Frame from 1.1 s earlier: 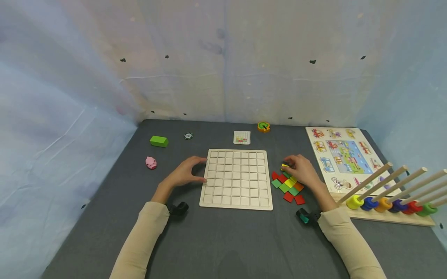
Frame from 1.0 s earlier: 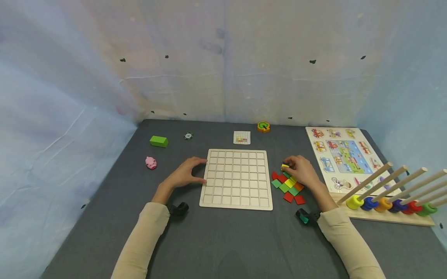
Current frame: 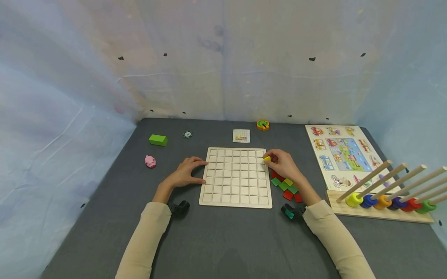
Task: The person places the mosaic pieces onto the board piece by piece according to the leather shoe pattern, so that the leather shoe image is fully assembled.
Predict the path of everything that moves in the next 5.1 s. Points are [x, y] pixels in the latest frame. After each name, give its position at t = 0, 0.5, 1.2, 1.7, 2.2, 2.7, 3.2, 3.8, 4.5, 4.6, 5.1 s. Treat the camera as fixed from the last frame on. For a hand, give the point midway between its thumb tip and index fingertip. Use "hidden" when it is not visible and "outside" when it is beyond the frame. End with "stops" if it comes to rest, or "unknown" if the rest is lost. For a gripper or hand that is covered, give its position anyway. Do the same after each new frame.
yellow quarter-circle tile: [267, 159] [230, 167] [218, 173] [218, 174] stops
yellow quarter-circle tile: [293, 177] [293, 177] [293, 177] [293, 177] [293, 177] [293, 177] [294, 176] [294, 175] [267, 166] [260, 168] [238, 174]
right hand: [262, 161] [227, 168] [215, 171] [215, 175] [215, 176] [224, 174] [273, 169] [291, 176] [263, 166] [257, 167] [236, 171]

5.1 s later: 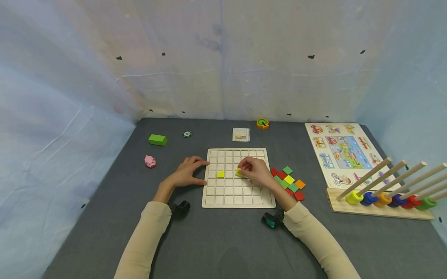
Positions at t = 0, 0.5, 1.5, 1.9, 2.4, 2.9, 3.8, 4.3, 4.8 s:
orange square tile: [300, 184] [300, 184] [300, 184] [300, 184] [300, 184] [269, 171] [219, 182] stops
right hand: [236, 170] [233, 174] [282, 170] [295, 180] [299, 185] [266, 171] [217, 180] [218, 181] [244, 170]

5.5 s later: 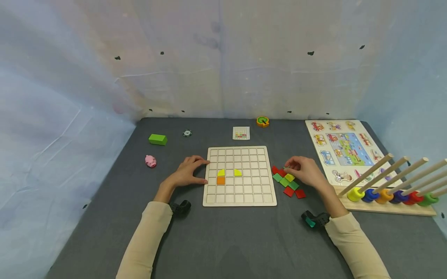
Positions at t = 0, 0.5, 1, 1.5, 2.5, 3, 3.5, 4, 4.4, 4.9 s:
yellow square tile: [289, 177] [289, 177] [278, 170] [240, 177] [228, 181] stops
green square tile: [277, 177] [277, 177] [277, 177] [277, 177] [277, 177] [277, 177] [278, 177] [278, 177] [278, 179] [250, 178]
right hand: [283, 170] [288, 178] [275, 169] [238, 176] [227, 182] [243, 173] [269, 176] [274, 178] [274, 180] [246, 179]

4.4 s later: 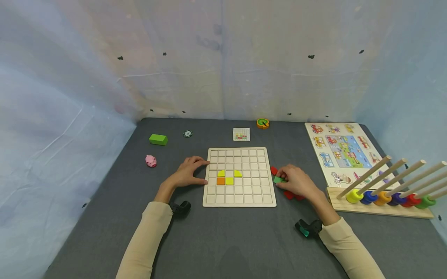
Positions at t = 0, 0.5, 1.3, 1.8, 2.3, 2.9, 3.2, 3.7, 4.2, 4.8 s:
green square tile: [278, 180] [250, 179] [219, 190] stops
red square tile: [282, 173] [282, 173] [282, 173] [282, 173] [282, 173] [282, 173] [282, 173] [263, 175] [232, 188] [229, 190]
right hand: [274, 181] [246, 180] [218, 195] [220, 189] [252, 172] [278, 173] [278, 175] [257, 177] [228, 191] [228, 193]

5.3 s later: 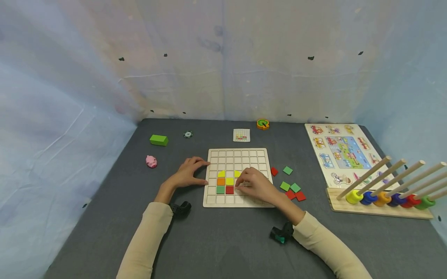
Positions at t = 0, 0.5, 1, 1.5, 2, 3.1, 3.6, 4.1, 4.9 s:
red square tile: [300, 196] [300, 196] [300, 196] [300, 196] [300, 196] [247, 187] [238, 189] stops
right hand: [234, 189] [262, 177] [282, 184] [295, 198] [297, 198] [244, 188] [236, 192] [237, 192] [272, 167]

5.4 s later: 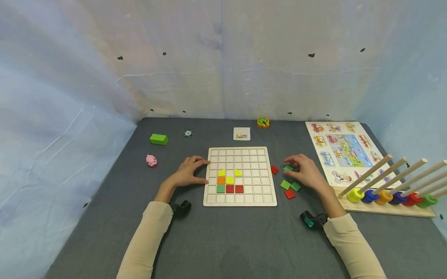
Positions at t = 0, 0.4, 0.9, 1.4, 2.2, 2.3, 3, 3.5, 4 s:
green square tile: [288, 168] [288, 168] [288, 169] [271, 170] [247, 189] stops
right hand: [282, 167] [284, 169] [285, 169] [268, 172] [246, 192] [246, 193] [271, 178] [286, 182] [291, 184]

